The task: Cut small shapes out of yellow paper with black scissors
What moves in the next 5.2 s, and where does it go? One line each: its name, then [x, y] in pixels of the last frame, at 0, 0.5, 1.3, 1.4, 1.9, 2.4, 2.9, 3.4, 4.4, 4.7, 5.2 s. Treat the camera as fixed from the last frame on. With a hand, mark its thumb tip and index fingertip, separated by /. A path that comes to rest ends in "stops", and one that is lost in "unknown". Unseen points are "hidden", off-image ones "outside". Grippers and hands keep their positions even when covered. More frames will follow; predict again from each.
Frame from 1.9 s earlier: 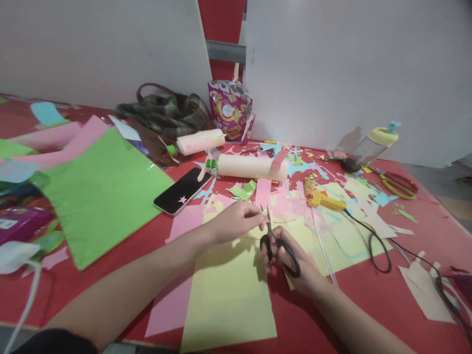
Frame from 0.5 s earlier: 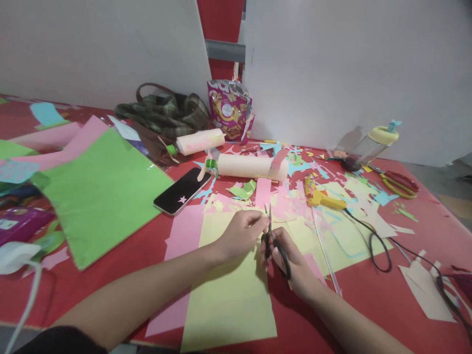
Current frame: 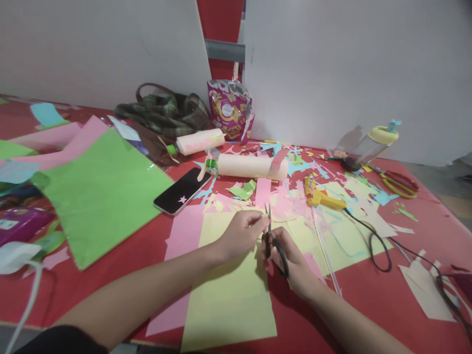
black scissors: [271, 239] [271, 238] [289, 227] [289, 227] [292, 227] [293, 226] [293, 225] [285, 228] [272, 239] stops
small pink paper star: [265, 216] [265, 217] [274, 236] [274, 236] [274, 236] [276, 234] [276, 235] [268, 221] [265, 210] stops
tiny yellow paper cutout: [266, 219] [266, 219] [274, 237] [274, 237] [274, 237] [275, 235] [275, 236] [269, 223] [265, 213] stops
left hand: [267, 220]/[256, 233] [266, 221]/[260, 234] [275, 241]/[274, 259] [275, 241]/[273, 260] [269, 230]/[265, 241] [276, 234]/[272, 250] [278, 235]/[272, 252] [269, 221]/[260, 235] [262, 216]/[252, 226] stops
right hand: [272, 246]/[273, 247] [269, 244]/[272, 246] [275, 240]/[290, 231] [275, 240]/[290, 231] [277, 238]/[292, 229] [278, 236]/[294, 229] [279, 236]/[294, 228] [278, 236]/[287, 233] [278, 254]/[275, 244] stops

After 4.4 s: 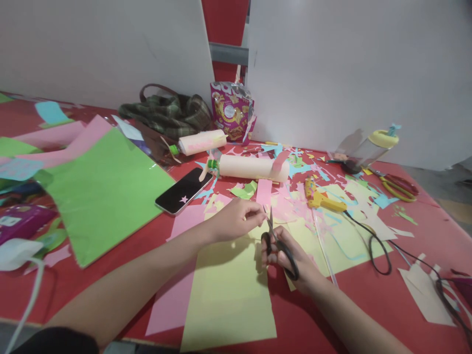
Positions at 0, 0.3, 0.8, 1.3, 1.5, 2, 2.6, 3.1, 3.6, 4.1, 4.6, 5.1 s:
left hand: [263, 217]/[253, 227] [263, 217]/[252, 227] [262, 217]/[254, 230] [261, 219]/[249, 229] [261, 219]/[250, 229] [262, 219]/[250, 229] [262, 220]/[251, 230] [265, 220]/[249, 228] [268, 219]/[259, 233] [269, 218]/[266, 233] [269, 220]/[262, 236] [270, 220]/[262, 238]
right hand: [279, 255]/[276, 245] [280, 253]/[276, 245] [280, 255]/[276, 247] [279, 255]/[276, 253] [279, 254]/[276, 254] [277, 253]/[277, 251] [276, 253]/[278, 250] [278, 252]/[278, 250] [276, 249]/[276, 250] stops

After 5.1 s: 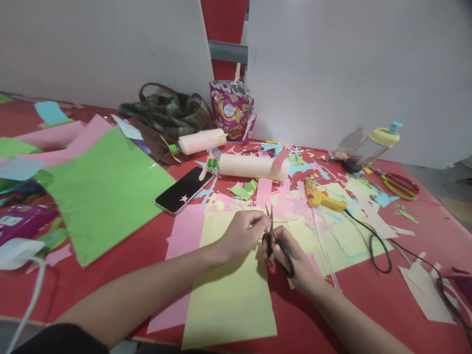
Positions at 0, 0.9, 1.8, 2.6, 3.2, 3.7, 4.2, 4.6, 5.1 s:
black scissors: [273, 238] [272, 238] [272, 238] [273, 238] [291, 225] [293, 225] [295, 226] [291, 228] [289, 230]
small pink paper star: [268, 218] [269, 220] [269, 221] [270, 222] [274, 232] [275, 234] [275, 237] hidden hidden
tiny yellow paper cutout: [268, 220] [269, 222] [269, 223] [270, 224] [273, 233] [274, 235] [273, 237] [243, 212] hidden
left hand: [270, 219]/[262, 237] [271, 220]/[265, 239] [272, 221]/[266, 241] [271, 222]/[266, 239] [275, 234]/[270, 249] [274, 232]/[268, 246] [274, 237]/[270, 248] [243, 215]/[242, 218] [248, 247]/[248, 251]
right hand: [274, 245]/[275, 246] [272, 244]/[274, 247] [274, 245]/[274, 247] [271, 245]/[274, 246] [278, 233]/[289, 228] [279, 236]/[292, 230] [280, 236]/[292, 231] [278, 238]/[291, 233] [273, 240]/[287, 236]

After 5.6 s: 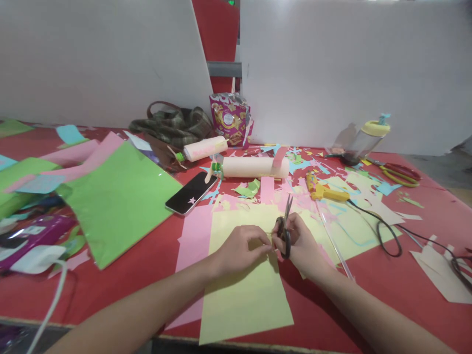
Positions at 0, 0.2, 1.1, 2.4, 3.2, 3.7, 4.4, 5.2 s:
black scissors: [285, 228] [288, 225] [283, 229] [284, 228] [284, 228] [285, 228] [287, 229] [277, 234]
small yellow paper rectangle: [262, 216] [262, 216] [262, 216] [262, 216] [262, 216] [252, 201] [262, 218] [263, 220]
left hand: [271, 247]/[273, 255] [268, 240]/[269, 247] [240, 208]/[238, 222] [250, 231]/[246, 215] [245, 224]/[243, 215] [248, 216]/[245, 217] [264, 241]/[253, 243] [273, 247]/[274, 243]
right hand: [274, 241]/[287, 231] [274, 238]/[287, 231] [272, 238]/[287, 232] [273, 236]/[289, 232] [273, 237]/[289, 232] [273, 237]/[289, 231] [275, 236]/[289, 230] [274, 249]/[281, 239]

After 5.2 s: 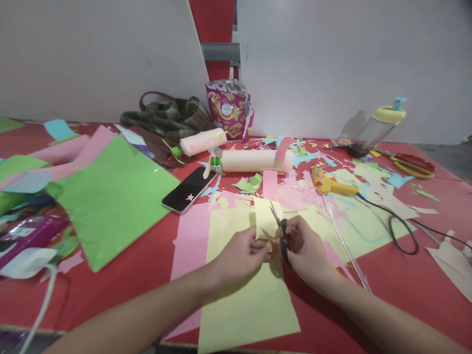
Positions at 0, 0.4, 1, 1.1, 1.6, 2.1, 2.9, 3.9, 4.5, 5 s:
black scissors: [282, 232] [281, 232] [297, 227] [297, 227] [305, 222] [304, 222] [295, 227] [290, 223] [285, 226] [282, 227]
small yellow paper rectangle: [268, 218] [267, 219] [268, 213] [268, 215] [276, 206] [275, 208] [269, 217] [248, 184] [270, 177] [264, 186]
small pink paper star: hidden hidden [271, 239] [271, 241] [279, 233] [279, 234] [272, 243] [253, 206] [276, 197] [274, 203]
left hand: [278, 247]/[279, 242] [277, 248]/[276, 246] [276, 238]/[274, 230] [275, 239]/[275, 235] [231, 208]/[232, 217] [236, 207]/[244, 220] [271, 242]/[276, 250] [256, 204]/[254, 220] [277, 197]/[273, 214] [275, 201]/[272, 220]
right hand: [279, 248]/[287, 238] [279, 248]/[287, 238] [277, 238]/[300, 228] [277, 239]/[300, 228] [283, 231]/[306, 223] [282, 231]/[304, 224] [276, 241]/[295, 228] [285, 229]/[289, 228] [285, 234]/[287, 230] [283, 232]/[284, 234]

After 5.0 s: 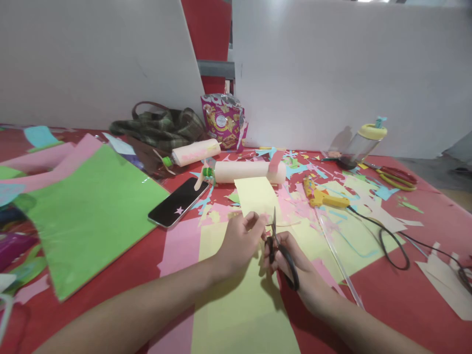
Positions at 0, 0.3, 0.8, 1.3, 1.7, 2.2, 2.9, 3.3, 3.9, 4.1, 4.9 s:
black scissors: [275, 245] [274, 246] [274, 248] [274, 250] [274, 253] [274, 252] [266, 262] [268, 261] [264, 269] [261, 269] [261, 271]
small yellow paper rectangle: [257, 200] [256, 201] [261, 199] [265, 197] [267, 196] [270, 200] [269, 207] [272, 209] [269, 221] [264, 230] [262, 242]
small pink paper star: [266, 218] [266, 219] [265, 218] [265, 215] [265, 217] [263, 223] [249, 230] [252, 234] [241, 242] [235, 244] [231, 245]
left hand: [267, 217]/[265, 237] [268, 218]/[265, 236] [267, 216]/[262, 235] [267, 216]/[256, 233] [266, 217]/[252, 233] [266, 224]/[250, 238] [251, 232]/[235, 241] [254, 236]/[235, 242] [241, 246]/[227, 254] [236, 250]/[223, 257] [233, 249]/[218, 249]
right hand: [276, 251]/[277, 252] [275, 253]/[277, 255] [272, 256]/[280, 254] [270, 259]/[279, 257] [273, 265]/[280, 261] [275, 266]/[280, 262] [268, 282]/[278, 273] [272, 278]/[278, 269] [262, 290]/[278, 275] [260, 293]/[276, 277] [261, 297]/[263, 283]

